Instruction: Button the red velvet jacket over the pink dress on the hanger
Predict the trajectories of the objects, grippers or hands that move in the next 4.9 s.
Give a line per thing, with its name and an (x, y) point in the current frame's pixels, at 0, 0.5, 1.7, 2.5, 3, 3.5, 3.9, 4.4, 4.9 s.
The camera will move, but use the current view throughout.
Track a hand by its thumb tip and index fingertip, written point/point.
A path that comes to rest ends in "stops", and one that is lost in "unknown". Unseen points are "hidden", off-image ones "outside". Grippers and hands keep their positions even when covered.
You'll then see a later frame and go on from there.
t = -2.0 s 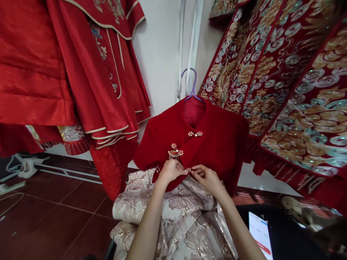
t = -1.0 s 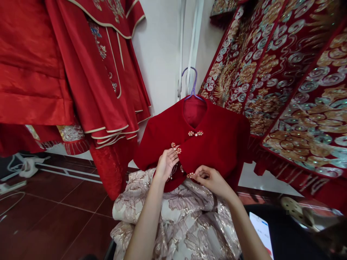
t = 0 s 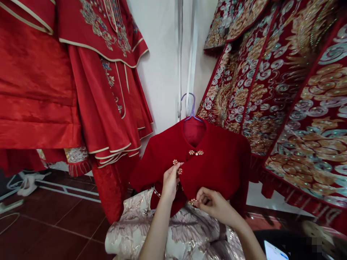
red velvet jacket: (195, 165) (196, 167) (204, 175) (205, 173) (203, 173) (203, 172) (204, 172) (209, 174) (197, 147)
left hand: (180, 165)/(183, 164) (177, 165)/(180, 165) (200, 160)/(202, 157) (200, 156)/(199, 158) (195, 154)/(198, 155) (194, 153)/(196, 156) (198, 154)/(197, 155) (188, 162)/(186, 162) (155, 152)/(153, 155)
right hand: (195, 203)/(198, 204) (203, 208)/(204, 208) (211, 210)/(212, 211) (213, 204)/(214, 205) (211, 204)/(212, 205) (211, 204)/(211, 205) (212, 205)/(212, 205) (182, 166)/(189, 147) (214, 158)/(228, 151)

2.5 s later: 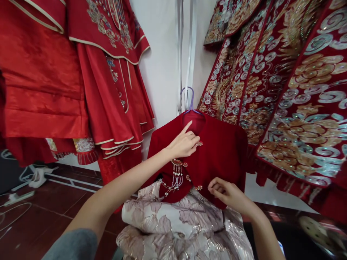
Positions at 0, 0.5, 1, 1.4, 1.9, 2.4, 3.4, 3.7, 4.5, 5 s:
red velvet jacket: (200, 157) (198, 157) (198, 156) (199, 156) (200, 152) (192, 132) (155, 165) (154, 178) stops
pink brocade dress: (185, 220) (185, 220) (185, 220) (185, 220) (185, 220) (185, 220) (185, 220) (187, 196) (186, 198) (186, 208)
left hand: (197, 145)/(196, 147) (193, 144)/(196, 145) (192, 143)/(193, 146) (195, 143)/(195, 145) (186, 153)/(185, 152) (156, 143)/(154, 146) (156, 143)/(153, 136) (169, 130)/(156, 136) (151, 147)/(151, 147) (175, 141)/(175, 143)
right hand: (209, 189)/(209, 190) (207, 189)/(207, 191) (207, 189)/(207, 191) (208, 190)/(208, 191) (179, 152)/(187, 137) (211, 148)/(225, 142) unknown

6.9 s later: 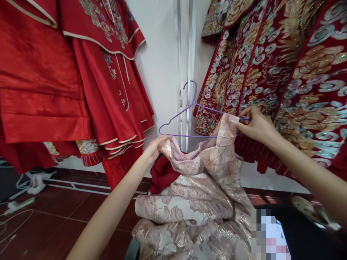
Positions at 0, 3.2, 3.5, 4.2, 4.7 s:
red velvet jacket: (163, 175) hidden (164, 167) (167, 160) (202, 126)
pink brocade dress: (196, 199) (199, 186) stops

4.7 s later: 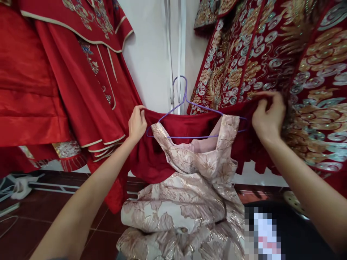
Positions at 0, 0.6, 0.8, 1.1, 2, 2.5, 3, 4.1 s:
red velvet jacket: (187, 127) (188, 129) (188, 130) (198, 135) (210, 136) (207, 134) (207, 138) (196, 150)
left hand: (144, 112)/(146, 109) (161, 129)/(153, 124) (160, 131)/(149, 129) (159, 129)/(149, 130) (159, 131)/(152, 127) (160, 131)/(151, 126) (159, 132)/(152, 127) (194, 134)/(190, 130)
right hand: (265, 101)/(256, 93) (242, 127)/(249, 128) (225, 129)/(230, 132) (184, 145)/(185, 148) (210, 170)/(213, 144) (244, 173)/(237, 160) (256, 244)/(254, 251) (201, 144)/(201, 141)

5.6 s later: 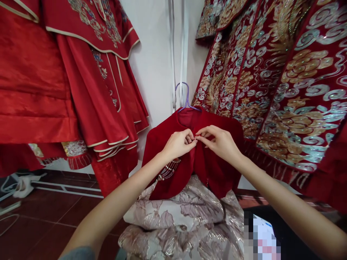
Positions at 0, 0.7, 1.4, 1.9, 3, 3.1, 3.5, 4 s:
left hand: (196, 143)/(194, 141) (195, 143)/(196, 143) (188, 140)/(187, 143) (194, 147)/(191, 142) (167, 156)/(167, 155) (168, 156)/(169, 155) (167, 156)/(169, 154) (172, 158)/(171, 154)
right hand: (199, 138)/(197, 136) (198, 140)/(198, 135) (198, 169)/(204, 151) (212, 163)/(209, 155) (186, 171)/(184, 163) (184, 169)/(182, 162) (174, 160)/(174, 154) (175, 157)/(172, 154)

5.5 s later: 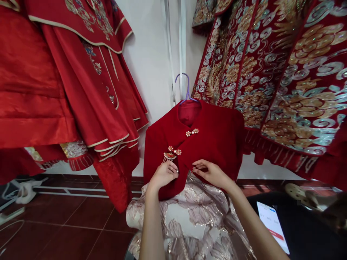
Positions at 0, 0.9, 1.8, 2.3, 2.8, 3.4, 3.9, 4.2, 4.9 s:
left hand: (177, 176)/(177, 170) (190, 172)/(191, 170) (192, 172)/(189, 171) (188, 173)/(188, 173) (189, 174)/(189, 173) (196, 175)/(190, 174) (179, 158)/(179, 164) (186, 176)/(187, 174) (194, 175)/(188, 174)
right hand: (196, 168)/(194, 165) (200, 167)/(200, 164) (193, 168)/(192, 167) (192, 169)/(191, 168) (193, 171)/(192, 169) (193, 173)/(192, 171) (206, 166)/(203, 161) (195, 173)/(196, 169) (194, 174)/(195, 171)

